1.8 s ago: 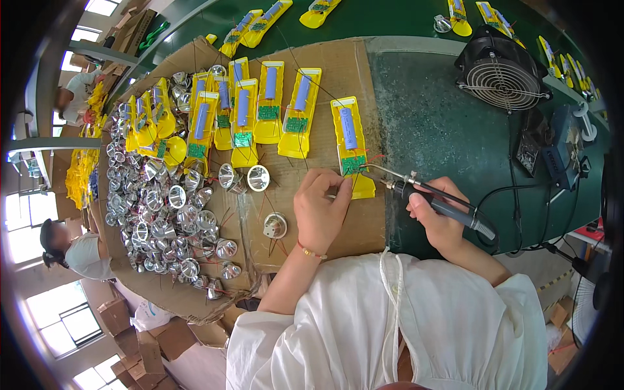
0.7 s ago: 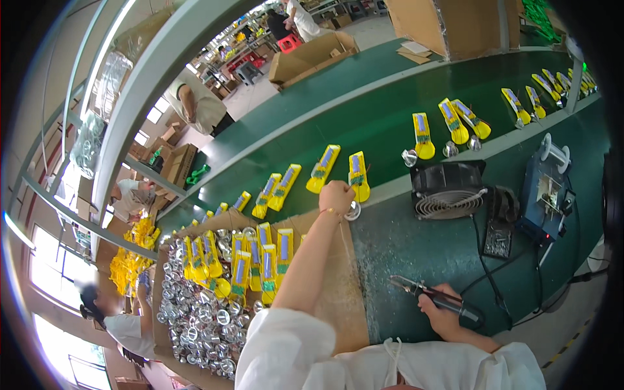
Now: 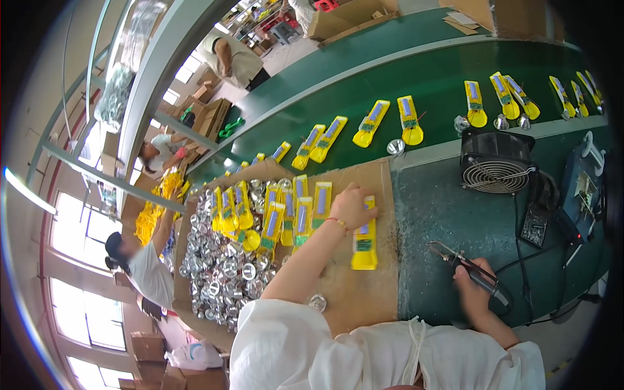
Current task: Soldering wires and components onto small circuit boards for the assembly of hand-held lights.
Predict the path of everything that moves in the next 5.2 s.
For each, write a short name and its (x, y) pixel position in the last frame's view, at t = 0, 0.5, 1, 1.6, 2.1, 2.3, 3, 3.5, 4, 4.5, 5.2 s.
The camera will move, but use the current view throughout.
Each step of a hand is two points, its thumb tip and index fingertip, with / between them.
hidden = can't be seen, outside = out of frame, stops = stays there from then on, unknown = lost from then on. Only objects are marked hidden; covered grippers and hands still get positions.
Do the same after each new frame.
soldering iron with solder feed tube: (475, 273) (478, 266) (483, 269) (462, 288) (445, 292) (444, 288) (434, 281) (440, 281) (442, 288) (438, 284) (462, 282)
yellow flashlight housing with battery and board: (365, 234) (377, 242) stops
silver reflector cup with wires: (317, 303) (323, 299) (329, 294) (304, 280) (355, 294) (357, 291) (360, 287) stops
left hand: (376, 209)/(373, 193) (336, 287)/(320, 270) (340, 289)/(328, 284) (293, 271)/(290, 272) (365, 268)/(368, 269) (368, 267)/(368, 266) (372, 262)/(370, 266) (372, 261)/(370, 265) (373, 265)/(371, 267) (382, 266)/(377, 268) (375, 267)/(371, 270)
right hand: (459, 266)/(465, 264) (469, 261)/(472, 259) (473, 264)/(475, 260) (452, 281)/(457, 276) (430, 285)/(436, 279) (426, 282)/(432, 276) (414, 275)/(421, 270) (423, 273)/(429, 268) (423, 281)/(430, 275) (418, 276)/(424, 272) (448, 276)/(454, 270)

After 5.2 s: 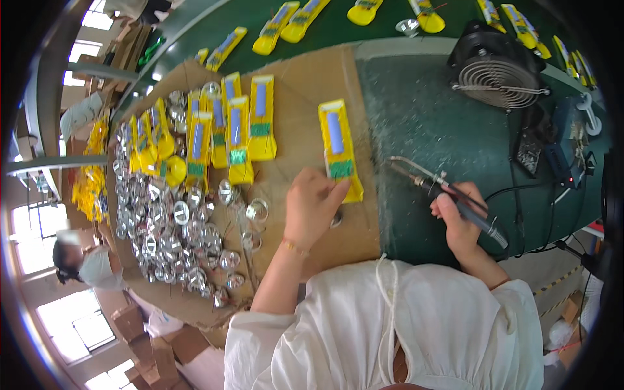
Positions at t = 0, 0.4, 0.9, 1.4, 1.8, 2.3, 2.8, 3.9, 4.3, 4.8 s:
soldering iron with solder feed tube: (458, 205) (465, 201) (454, 204) (467, 179) (468, 192) (444, 226) (425, 212) (423, 211) (430, 210) (425, 220)
yellow flashlight housing with battery and board: (339, 151) (343, 75) (347, 1) (386, 9) stops
yellow flashlight housing with battery and board: (366, 10) (366, 10) (366, 10) (327, 156) (323, 171) stops
silver reflector cup with wires: (335, 218) (347, 142) (348, 82) (347, 34) stops
left hand: (341, 186)/(335, 190) (328, 104)/(323, 111) (361, 11)/(351, 12) (322, 190)/(315, 191) (258, 189)/(248, 190) (326, 206)/(322, 199) (331, 194)/(327, 197) (334, 193)/(331, 194) (335, 197)/(326, 193) (324, 212)/(321, 204)
right hand: (441, 196)/(445, 188) (446, 190)/(450, 186) (434, 199)/(442, 192) (458, 174)/(457, 170) (458, 181)/(458, 176) (419, 219)/(426, 208) (395, 202)/(401, 194) (396, 204)/(402, 197) (405, 201)/(410, 194) (385, 217)/(390, 208)

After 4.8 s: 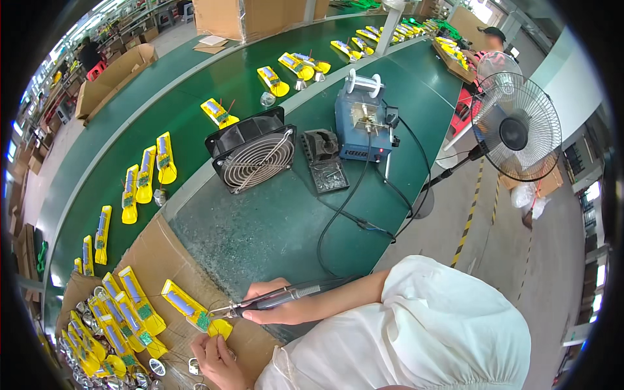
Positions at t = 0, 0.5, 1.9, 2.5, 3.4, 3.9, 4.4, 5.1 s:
soldering iron with solder feed tube: (278, 296) (270, 304) (268, 308) (270, 304) (277, 309) (274, 299) (265, 302) (293, 271)
silver reflector cup with wires: hidden hidden (229, 366) (241, 371) (226, 370) (226, 362) stops
left hand: (220, 341)/(216, 337) (215, 356)/(215, 355) (216, 343)/(220, 348) (213, 341)/(218, 346) (218, 342)/(221, 346) (218, 335)/(220, 338) (222, 336)/(225, 339) (222, 340)/(221, 343)
right hand: (247, 317)/(249, 309) (249, 324)/(253, 317) (249, 328)/(247, 318) (246, 327)/(250, 319) (256, 326)/(254, 316) (258, 308)/(257, 301) (250, 311)/(249, 303) (269, 280)/(270, 273)

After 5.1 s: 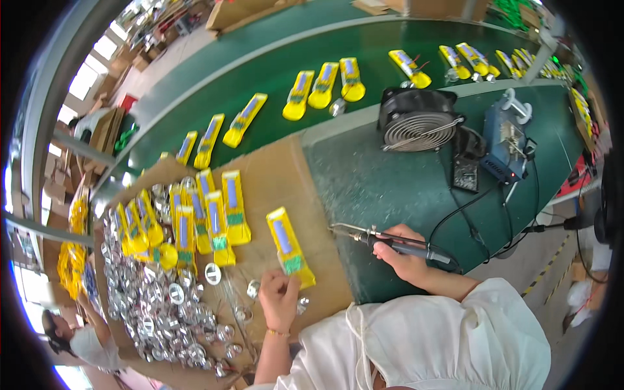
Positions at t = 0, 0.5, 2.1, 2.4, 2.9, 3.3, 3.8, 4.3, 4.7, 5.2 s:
soldering iron with solder feed tube: (402, 247) (401, 230) (390, 231) (392, 228) (402, 226) (395, 229) (401, 228) (410, 236) (416, 245) (417, 253)
yellow flashlight housing with battery and board: (290, 248) (270, 152) (320, 64) stops
yellow flashlight housing with battery and board: (324, 84) (324, 84) (305, 114) (276, 188) (334, 226) stops
yellow flashlight housing with battery and board: (298, 95) (298, 95) (268, 118) (261, 155) (253, 220) stops
silver reflector cup with wires: (301, 305) (300, 197) hidden (329, 91) stops
silver reflector cup with wires: (254, 289) hidden hidden hidden hidden hidden hidden hidden (316, 282) hidden
left hand: (293, 279)/(291, 281) (248, 187)/(251, 194) (267, 141)/(260, 138) (257, 227)/(248, 226) (296, 258)/(282, 243) (254, 284)/(228, 272) (251, 273)/(243, 263) (292, 280)/(292, 282) (312, 264)/(313, 269) (338, 255)/(335, 259)
right hand: (377, 245)/(380, 239) (382, 229)/(384, 224) (371, 227)/(368, 228) (373, 224)/(374, 221) (385, 219)/(384, 218) (380, 226)/(378, 224) (386, 225)/(385, 223) (388, 231)/(388, 229) (396, 245)/(400, 236) (396, 255)/(399, 246)

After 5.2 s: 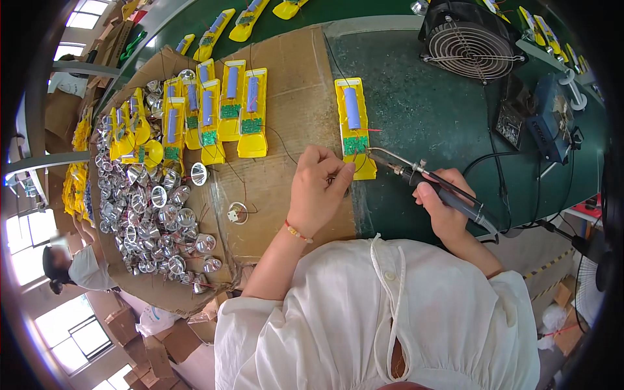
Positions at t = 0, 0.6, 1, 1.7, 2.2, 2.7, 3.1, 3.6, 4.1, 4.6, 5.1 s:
soldering iron with solder feed tube: (444, 193) (442, 191) (446, 188) (438, 187) (447, 187) (462, 180) (447, 183) (448, 171) (448, 163) stops
yellow flashlight housing with battery and board: (354, 129) (354, 129) (354, 129) (354, 129) (354, 129) (360, 123) outside outside stops
yellow flashlight housing with battery and board: (290, 7) (290, 7) (290, 7) (290, 7) (290, 7) (290, 7) (290, 7) (319, 8) (366, 123) stops
silver reflector cup with wires: hidden hidden hidden hidden hidden (346, 196) (396, 12) (411, 1) stops
left hand: (351, 168)/(346, 171) (350, 170)/(346, 174) (350, 167)/(344, 172) (345, 161)/(342, 166) (344, 161)/(341, 167) (336, 161)/(331, 164) (370, 2)/(357, 2) (307, 28)/(304, 2) (323, 147)/(296, 115) (257, 184)/(234, 169) (278, 205)/(276, 189)
right hand: (420, 186)/(426, 177) (417, 180)/(421, 173) (425, 177)/(429, 170) (414, 173)/(418, 167) (426, 172)/(429, 166) (446, 168)/(449, 165) (426, 167)/(428, 163) (436, 154)/(431, 151) (441, 145)/(433, 139) (432, 147)/(425, 141) (432, 149)/(426, 142)

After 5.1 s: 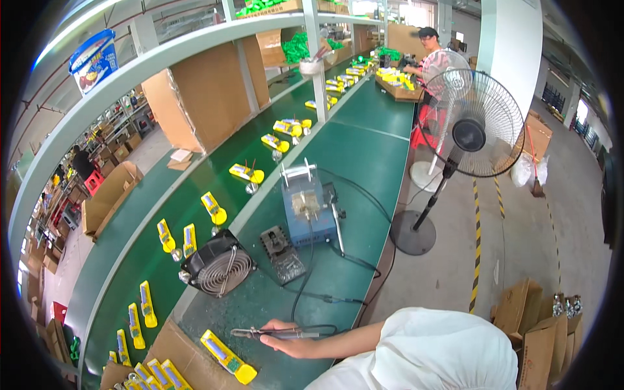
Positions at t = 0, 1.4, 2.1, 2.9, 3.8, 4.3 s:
soldering iron with solder feed tube: (281, 333) (293, 347) (293, 344) (288, 342) (286, 340) (288, 333)
left hand: outside (246, 375)/(246, 378) (246, 374)/(247, 377) (245, 370)/(246, 376) (251, 368)/(254, 379) (247, 372)/(248, 379)
right hand: (262, 337)/(262, 334) (277, 354)/(277, 347) (280, 349)/(280, 343) (275, 348)/(275, 343) (272, 348)/(272, 343) (278, 338)/(279, 332)

